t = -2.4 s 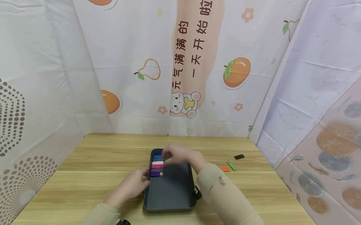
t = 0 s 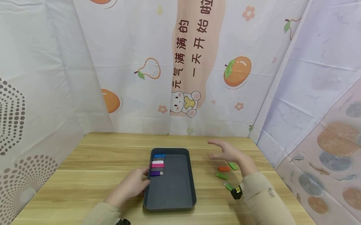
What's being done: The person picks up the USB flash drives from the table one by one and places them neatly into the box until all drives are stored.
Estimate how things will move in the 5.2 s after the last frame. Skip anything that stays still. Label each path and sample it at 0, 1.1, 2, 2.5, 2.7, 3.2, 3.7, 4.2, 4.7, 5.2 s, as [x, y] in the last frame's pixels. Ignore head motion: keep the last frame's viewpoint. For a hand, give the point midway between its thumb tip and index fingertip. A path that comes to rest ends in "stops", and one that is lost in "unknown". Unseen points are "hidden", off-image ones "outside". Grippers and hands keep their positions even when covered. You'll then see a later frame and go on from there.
orange USB flash drive: [224, 168] [224, 168] [224, 168] [224, 169] [224, 169] [223, 168] [222, 166] [220, 163] [218, 160] [218, 157]
right hand: [208, 150] [219, 163] [224, 170] [224, 171] [225, 171] [224, 171] [222, 170] [221, 167] [219, 164] [219, 161]

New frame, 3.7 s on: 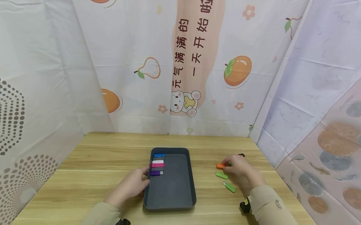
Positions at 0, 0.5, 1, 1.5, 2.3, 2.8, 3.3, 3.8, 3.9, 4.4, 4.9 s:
orange USB flash drive: [222, 166] [220, 163] [218, 160] [218, 157] [215, 148] [207, 144] [201, 142] [194, 139] [193, 138] [187, 137] [181, 137]
right hand: [222, 170] [221, 167] [219, 164] [219, 160] [215, 151] [207, 147] [200, 145] [193, 142] [192, 142] [186, 140] [180, 140]

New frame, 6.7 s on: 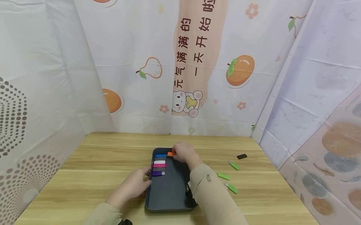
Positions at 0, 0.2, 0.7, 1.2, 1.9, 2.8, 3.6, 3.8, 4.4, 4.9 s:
right hand: [173, 157] [173, 158] [172, 159] [171, 158] [171, 158] [172, 150] [180, 139] [185, 139] [198, 143] [206, 150]

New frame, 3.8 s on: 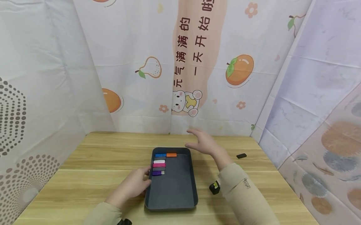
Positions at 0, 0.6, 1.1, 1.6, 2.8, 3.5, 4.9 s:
right hand: [184, 139] [197, 143] [206, 150] [213, 156] [224, 173] [225, 178] [226, 178]

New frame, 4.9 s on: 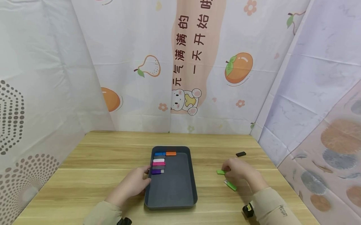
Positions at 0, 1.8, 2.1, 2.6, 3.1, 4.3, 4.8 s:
lime green USB flash drive: [222, 173] [216, 157] [212, 156] [205, 153] [198, 150] [179, 144] [172, 146]
right hand: [225, 177] [217, 161] [213, 159] [206, 157] [198, 154] [179, 147] [172, 149]

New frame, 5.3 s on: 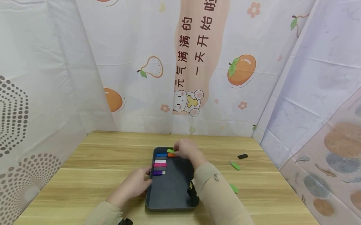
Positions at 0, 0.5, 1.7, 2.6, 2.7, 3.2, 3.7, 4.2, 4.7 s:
right hand: [172, 154] [173, 158] [173, 160] [172, 157] [171, 156] [171, 149] [178, 143] [191, 143] [201, 150]

